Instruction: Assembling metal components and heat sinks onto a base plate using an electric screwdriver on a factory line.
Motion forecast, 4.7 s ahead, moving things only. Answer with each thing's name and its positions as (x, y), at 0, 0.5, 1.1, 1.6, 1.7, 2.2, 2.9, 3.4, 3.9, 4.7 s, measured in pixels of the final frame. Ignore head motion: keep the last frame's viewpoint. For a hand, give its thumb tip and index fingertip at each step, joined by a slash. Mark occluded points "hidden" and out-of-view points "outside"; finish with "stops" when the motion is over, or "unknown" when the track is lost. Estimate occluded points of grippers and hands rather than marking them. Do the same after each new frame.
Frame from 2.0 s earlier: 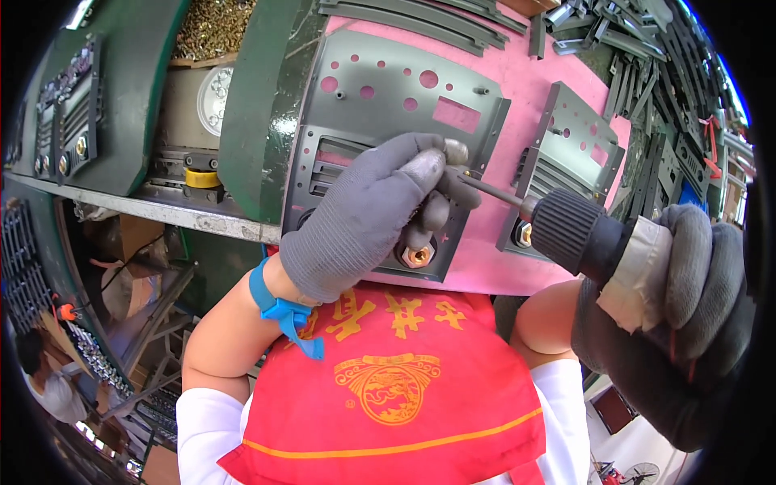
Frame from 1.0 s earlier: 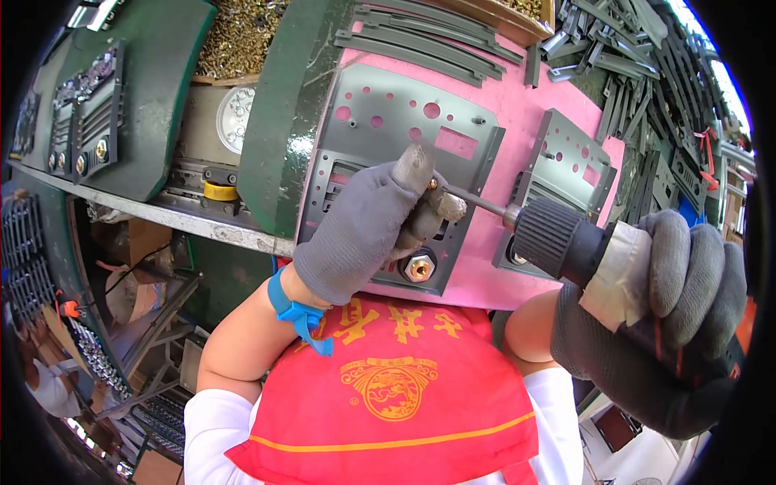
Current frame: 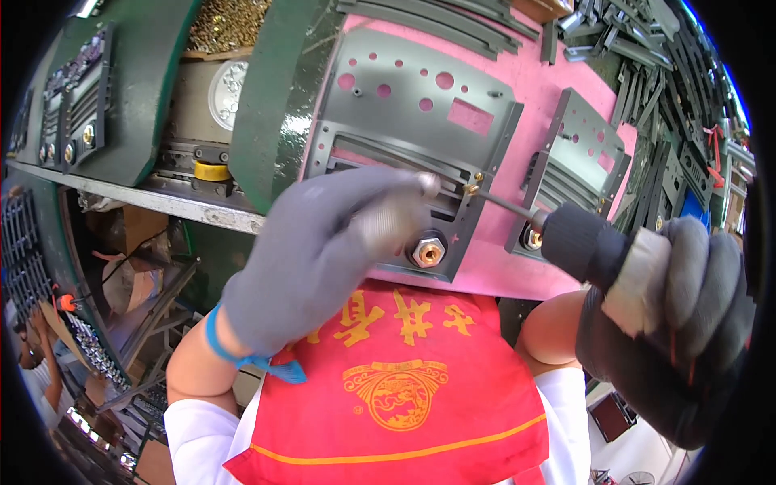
electric screwdriver: (621, 262) (577, 240) (563, 249) (612, 273) (623, 257) (634, 247) (633, 257) (622, 283) (586, 274) (532, 280)
gray vented metal panel: (410, 148) (409, 164) (413, 171) (420, 168) (420, 168) (420, 168) (420, 168) (420, 168) (413, 169) (409, 177)
small brass screw: (473, 189) (473, 206) (470, 218) stops
small brass screw: hidden hidden hidden hidden hidden hidden (449, 169) (450, 188) (473, 223) (456, 239)
left hand: (434, 229)/(434, 211) (355, 281)/(373, 261) (354, 291)/(373, 270) (383, 231)/(408, 205) (398, 185)/(431, 176) (456, 117)/(467, 157) (439, 118)/(481, 170) (436, 137)/(476, 197) (359, 284)/(373, 265) (350, 289)/(361, 276)
right hand: (697, 368)/(681, 348) (677, 311)/(650, 291) (632, 340)/(626, 303) (639, 420)/(662, 372) (655, 415)/(674, 375) unknown

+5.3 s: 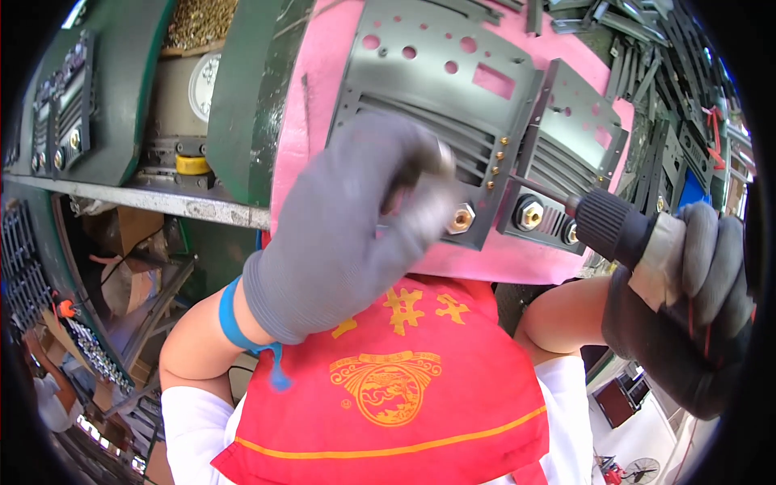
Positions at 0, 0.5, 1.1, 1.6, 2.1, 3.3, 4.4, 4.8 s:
electric screwdriver: (649, 245) (655, 234) (649, 225) (640, 245) (629, 235) (617, 152) (609, 172) (645, 180)
gray vented metal panel: (430, 124) (430, 124) (430, 124) (430, 124) (430, 124) (516, 123) stops
handful of brass screws: hidden hidden hidden hidden hidden hidden (380, 162) (401, 111)
small brass screw: hidden hidden hidden (452, 162) (448, 151) (467, 125) hidden hidden
left hand: (428, 192)/(433, 168) (473, 102)/(481, 114) (444, 68)/(472, 132) (456, 72)/(482, 179) (305, 165)/(304, 124) (443, 158)/(446, 114) (391, 108)/(427, 104) (388, 65)/(430, 66)

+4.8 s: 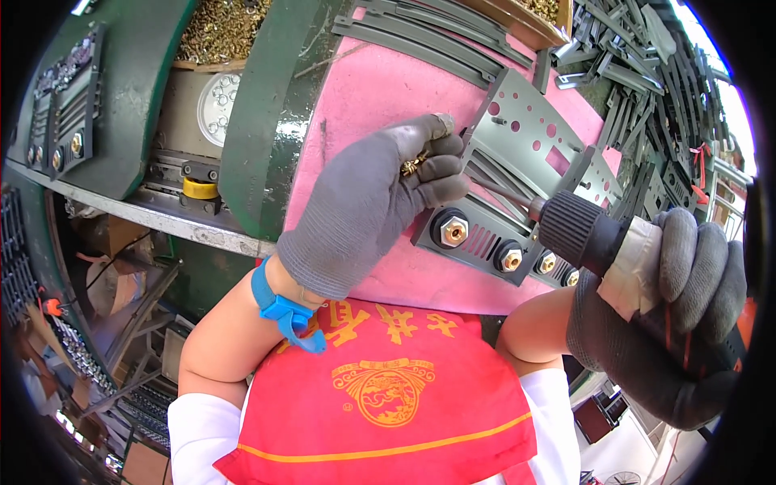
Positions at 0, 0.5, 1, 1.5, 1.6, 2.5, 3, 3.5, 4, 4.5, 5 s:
electric screwdriver: (618, 250) (618, 252) (617, 257) (621, 252) (625, 242) (584, 203) (540, 193) (579, 252) (624, 249) (623, 251) (624, 222)
handful of brass screws: (412, 165) (415, 181) hidden hidden hidden hidden hidden hidden (410, 189) hidden hidden
small brass screw: hidden (421, 165) (446, 170) (462, 171) (476, 166) (469, 171) (462, 176) hidden hidden hidden (452, 185)
small brass screw: hidden hidden hidden hidden hidden hidden hidden hidden hidden (461, 167) (482, 155)
left hand: (406, 123)/(441, 120) (426, 125)/(454, 156) (438, 121)/(454, 179) (434, 130)/(444, 140) (447, 155)/(444, 129) (449, 195)/(449, 160) (452, 195)/(449, 161) (419, 144)/(444, 144) (428, 119)/(463, 149) (442, 128)/(483, 176) (458, 198)/(452, 141)
right hand: (706, 364)/(702, 340) (699, 395)/(698, 366) (698, 385)/(696, 359) (692, 384)/(692, 364) (694, 376)/(693, 354) (667, 304)/(669, 265) (571, 260)/(601, 263) (648, 422)/(672, 344) (687, 426)/(696, 363) unknown

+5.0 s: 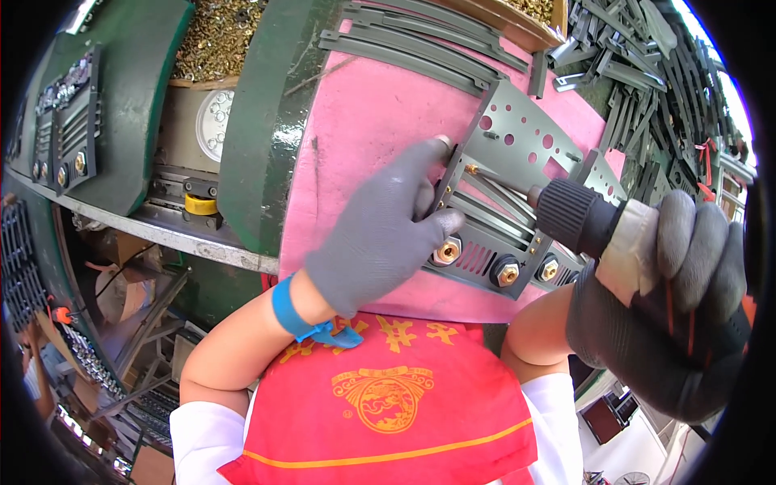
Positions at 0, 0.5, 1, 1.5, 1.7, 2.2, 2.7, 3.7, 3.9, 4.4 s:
electric screwdriver: (621, 235) (583, 208) (540, 195) (563, 231) (616, 247) (612, 247) (618, 247) (535, 179) (541, 190) (649, 297)
gray vented metal panel: (509, 189) (510, 187) (506, 189) (505, 193) (505, 193) (505, 193) (505, 193) (504, 196) (507, 199) (400, 151)
small brass screw: (472, 169) (461, 176) (443, 177) hidden hidden hidden hidden hidden hidden (315, 120)
small brass screw: hidden hidden hidden hidden hidden (455, 166) (459, 178) (454, 166) (456, 167) (321, 103)
left hand: (453, 209)/(446, 151) (447, 204)/(450, 163) (448, 206)/(446, 161) (409, 164)/(432, 148) (420, 146)/(443, 160) (438, 131)/(471, 193) (459, 152)/(474, 155) (458, 185)/(454, 144) (459, 186)/(456, 146) (284, 109)/(288, 79)
right hand: (719, 363)/(707, 318) (708, 315)/(684, 251) (710, 307)/(687, 230) (662, 411)/(665, 341) (684, 419)/(688, 361) (707, 395)/(700, 357) (704, 385)/(689, 347) (669, 257)/(620, 221) (671, 274)/(625, 239) (701, 362)/(687, 322)

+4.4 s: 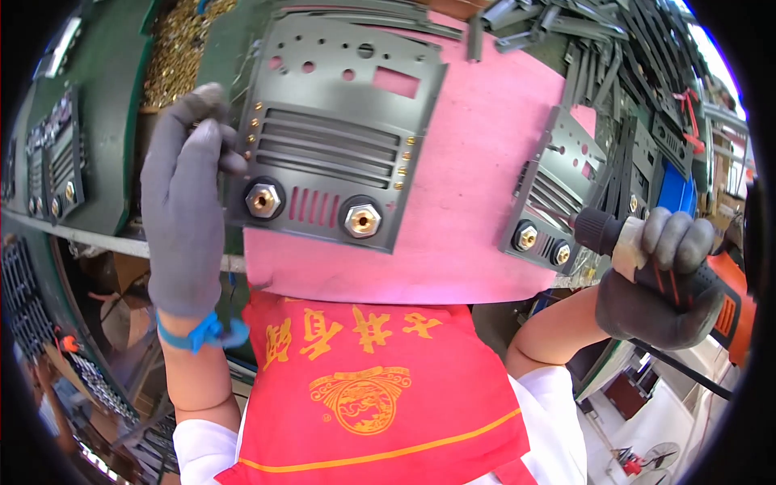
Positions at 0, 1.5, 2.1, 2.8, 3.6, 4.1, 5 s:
electric screwdriver: (637, 246) (636, 265) (624, 232) (598, 218) (626, 268) (625, 265) (621, 221)
small brass screw: hidden hidden hidden hidden hidden (491, 205) (521, 192)
left hand: (218, 115)/(225, 90) (531, 183)/(518, 191) (503, 223)/(510, 180) (508, 222)/(510, 187) (523, 172)/(529, 196) (517, 162)/(529, 188) (507, 217)/(514, 175)
right hand: (713, 313)/(687, 268) (694, 338)/(680, 333) (680, 291)/(672, 273) (679, 288)/(675, 242) (695, 315)/(682, 328) (690, 330)/(675, 326) (696, 277)/(676, 246)

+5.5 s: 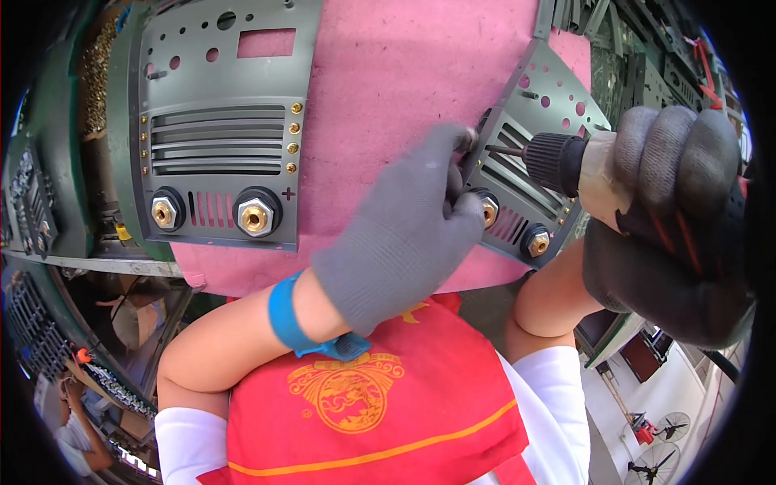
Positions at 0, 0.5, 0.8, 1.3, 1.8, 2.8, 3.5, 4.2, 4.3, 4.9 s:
electric screwdriver: (606, 177) (655, 252) (669, 283) (663, 302) (666, 295) (643, 168) (636, 204) (649, 254) (648, 252) (631, 156)
small brass screw: hidden hidden hidden (462, 162) (463, 159) (494, 136) (484, 146) stops
small brass screw: hidden hidden hidden hidden hidden hidden hidden (481, 156) (484, 159) (506, 119)
left hand: (457, 190)/(468, 138) (442, 139)/(466, 137) (472, 111)/(484, 166) (469, 102)/(484, 182) (459, 93)/(491, 169) (469, 174)/(476, 116) (436, 127)/(461, 127) (472, 100)/(490, 177) (471, 99)/(493, 172) (473, 164)/(470, 115)

